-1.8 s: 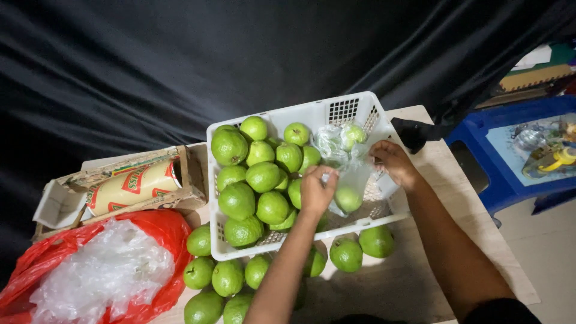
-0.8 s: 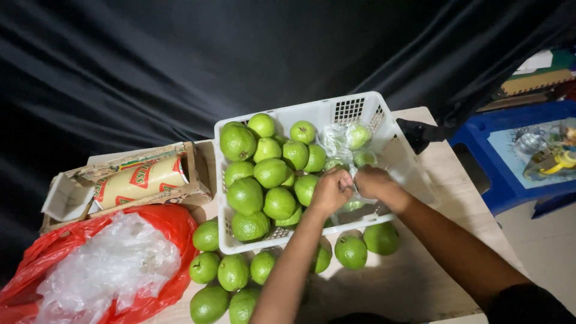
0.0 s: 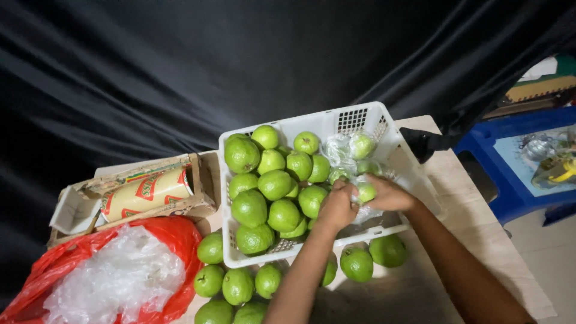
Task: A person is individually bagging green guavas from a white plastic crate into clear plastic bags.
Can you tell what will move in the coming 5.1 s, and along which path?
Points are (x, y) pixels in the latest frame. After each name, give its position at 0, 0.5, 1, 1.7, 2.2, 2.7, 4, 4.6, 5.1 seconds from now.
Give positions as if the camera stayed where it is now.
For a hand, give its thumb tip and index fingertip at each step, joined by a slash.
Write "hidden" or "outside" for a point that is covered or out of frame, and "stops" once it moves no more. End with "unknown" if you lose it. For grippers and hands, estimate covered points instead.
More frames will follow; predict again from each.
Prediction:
green guava: (364, 193) (385, 184) (377, 189) (393, 171) (359, 202) (368, 198) (352, 205) (349, 203) (344, 208)
clear plastic bag: (364, 207) (369, 191) (373, 198) (345, 178) (72, 311) (127, 260) hidden hidden hidden
left hand: (356, 204)/(356, 197) (352, 209)/(351, 206) (381, 215)/(366, 181) (338, 186)/(336, 179) (83, 319)/(47, 323) (154, 255)/(158, 239) (209, 235)/(209, 227) (290, 227)/(291, 236) (292, 227)/(291, 238)
right hand: (361, 210)/(359, 185) (393, 171)/(372, 176) (378, 176)/(370, 174) (405, 158)/(386, 156) (358, 215)/(357, 196) (368, 212)/(373, 185) (350, 221)/(349, 206) (345, 216)/(347, 190) (342, 225)/(339, 200)

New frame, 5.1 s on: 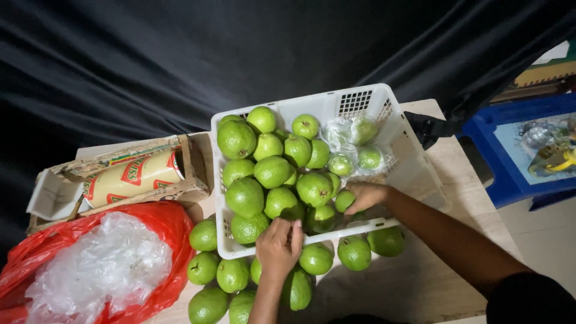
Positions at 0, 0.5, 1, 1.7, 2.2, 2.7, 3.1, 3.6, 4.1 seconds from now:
small green guava: (340, 165) (340, 165) (340, 165) (340, 165) (340, 165) (342, 167) (347, 161) (353, 173) (351, 171)
left hand: (295, 222)/(293, 233) (297, 222)/(293, 235) (296, 221)/(293, 234) (296, 222)/(291, 235) (296, 222)/(290, 236) (294, 222)/(291, 235) (299, 217)/(299, 224) (338, 152)/(338, 147) (342, 177)/(340, 168)
right hand: (344, 217)/(341, 190) (344, 215)/(341, 187) (345, 214)/(345, 185) (353, 147)/(352, 155) (338, 153)/(341, 152) (345, 152)/(343, 152) (355, 144)/(351, 148) (364, 150)/(363, 146) (360, 151)/(358, 147)

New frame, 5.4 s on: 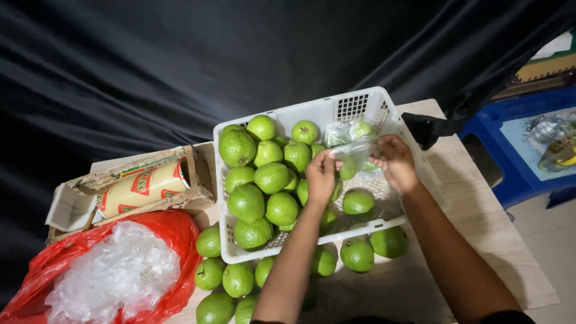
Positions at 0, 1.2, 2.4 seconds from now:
clear plastic bag: (353, 156) (355, 161) (347, 172)
left hand: (330, 155)/(336, 152) (326, 151)/(329, 151) (351, 177)/(342, 186)
right hand: (379, 142)/(378, 140) (384, 144)/(378, 141) (360, 163)/(354, 165)

